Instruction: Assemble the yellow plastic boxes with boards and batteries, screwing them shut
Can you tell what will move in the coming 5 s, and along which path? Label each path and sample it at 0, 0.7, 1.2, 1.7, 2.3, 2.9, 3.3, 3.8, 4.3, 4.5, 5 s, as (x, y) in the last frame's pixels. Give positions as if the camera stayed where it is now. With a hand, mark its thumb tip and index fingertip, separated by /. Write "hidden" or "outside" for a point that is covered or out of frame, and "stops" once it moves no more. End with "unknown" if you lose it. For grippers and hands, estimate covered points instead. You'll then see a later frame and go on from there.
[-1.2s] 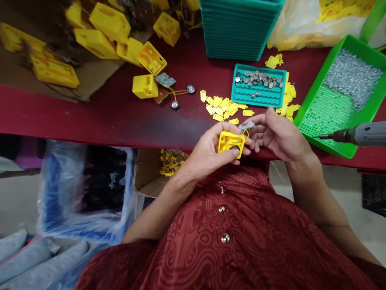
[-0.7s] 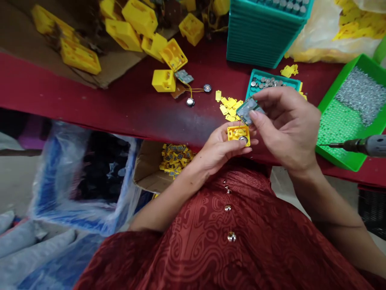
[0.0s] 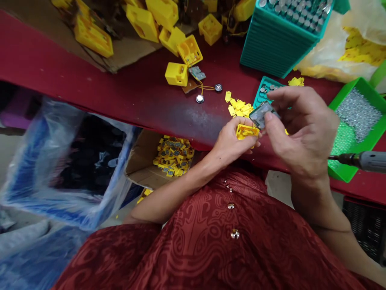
yellow plastic box: (247, 132) (244, 135) (245, 134) (250, 143) (253, 143) (254, 142) (255, 137) (254, 134) (254, 135) (257, 136) (256, 138)
small grey circuit board: (262, 114) (257, 115) (244, 153) (248, 163) (260, 143) (260, 145) (260, 142) (258, 139) stops
left hand: (261, 137)/(253, 126) (263, 138)/(251, 123) (257, 138)/(254, 123) (250, 152)/(258, 127) (266, 158)/(262, 125) (259, 152)/(264, 125) (265, 149)/(262, 121) (260, 144)/(259, 116) (260, 148)/(258, 118) (260, 149)/(260, 121) (269, 140)/(258, 121)
right hand: (264, 117)/(263, 103) (258, 124)/(262, 103) (248, 154)/(243, 159) (255, 164)/(251, 171) (267, 141)/(258, 138) (266, 142)/(261, 140) (264, 143)/(259, 142) (263, 140)/(255, 138) (268, 142)/(252, 137) (273, 138)/(255, 133) (268, 136)/(260, 135)

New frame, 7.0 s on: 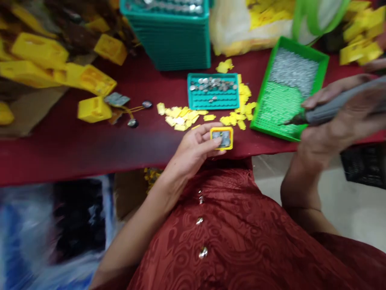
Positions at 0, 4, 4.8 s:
yellow plastic box: (221, 139) (233, 142) (186, 135)
small grey circuit board: (222, 139) (235, 143) (185, 136)
left hand: (231, 139)/(223, 126) (233, 143)/(237, 128) (186, 131)/(190, 122)

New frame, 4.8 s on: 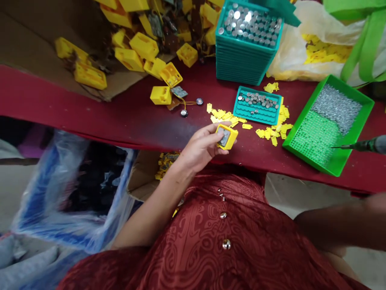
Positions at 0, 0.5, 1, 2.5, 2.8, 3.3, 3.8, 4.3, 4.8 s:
yellow plastic box: (226, 137) (216, 141) (216, 134) (231, 143) (233, 148) (233, 142) (233, 141) (224, 139) (214, 134)
small grey circuit board: (225, 137) (212, 139) hidden hidden hidden hidden hidden hidden hidden
left hand: (229, 134)/(232, 127) (225, 144)/(223, 127) (216, 128)/(220, 127) (232, 133)/(237, 137) (235, 139)/(240, 143) (231, 134)/(236, 134) (235, 135)/(240, 133) (227, 133)/(229, 131) (217, 127)/(218, 125)

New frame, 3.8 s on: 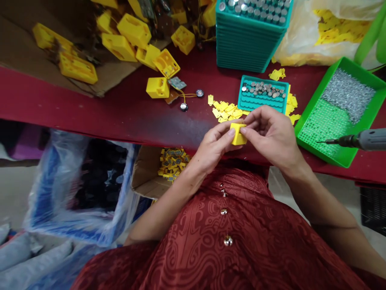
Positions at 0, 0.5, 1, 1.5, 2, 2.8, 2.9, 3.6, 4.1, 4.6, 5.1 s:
yellow plastic box: (238, 135) (229, 133) (218, 128) (225, 127) (229, 126) (232, 132) (232, 133) (223, 129) (212, 127) (223, 128) (232, 127)
silver button battery: hidden hidden hidden (246, 112) (232, 125) (230, 128) (231, 128) (220, 125) (209, 123) (222, 123) (230, 122)
small yellow battery cover: hidden hidden hidden hidden hidden (250, 118) (250, 118) (250, 118) (234, 125) (248, 124) (257, 118)
left hand: (241, 129)/(245, 126) (232, 126)/(233, 124) (221, 120)/(221, 117) (227, 123)/(225, 114) (242, 129)/(231, 117) (235, 126)/(234, 121) (235, 126)/(236, 122) (227, 128)/(224, 118) (217, 124)/(213, 119) (227, 125)/(223, 118) (236, 124)/(231, 118)
right hand: (239, 130)/(241, 125) (266, 98)/(271, 99) (246, 89)/(245, 94) (244, 111)/(244, 112) (235, 125)/(232, 128) (244, 121)/(256, 123) (244, 125)/(252, 127) (249, 120)/(248, 124) (237, 123)/(235, 128) (248, 130)/(237, 120) (251, 121)/(248, 121)

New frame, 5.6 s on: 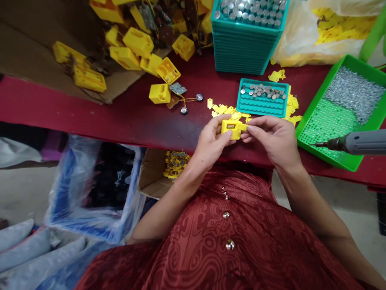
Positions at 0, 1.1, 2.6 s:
yellow plastic box: (231, 130) (232, 133) (262, 142)
grey electric screwdriver: (362, 143) (362, 143) outside
small yellow battery cover: (242, 127) (234, 128) (271, 139)
left hand: (236, 131)/(231, 117) (236, 131)/(235, 123) (275, 147)/(262, 132)
right hand: (244, 127)/(245, 125) (234, 132)/(242, 132) outside

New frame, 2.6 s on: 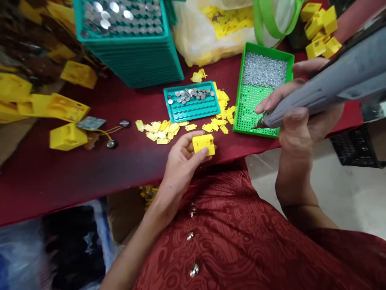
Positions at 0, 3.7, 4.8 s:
yellow plastic box: (204, 145) (216, 149) hidden
small yellow battery cover: (203, 142) (216, 146) hidden
left hand: (214, 146)/(203, 135) (216, 149)/(218, 139) (102, 206)/(114, 207)

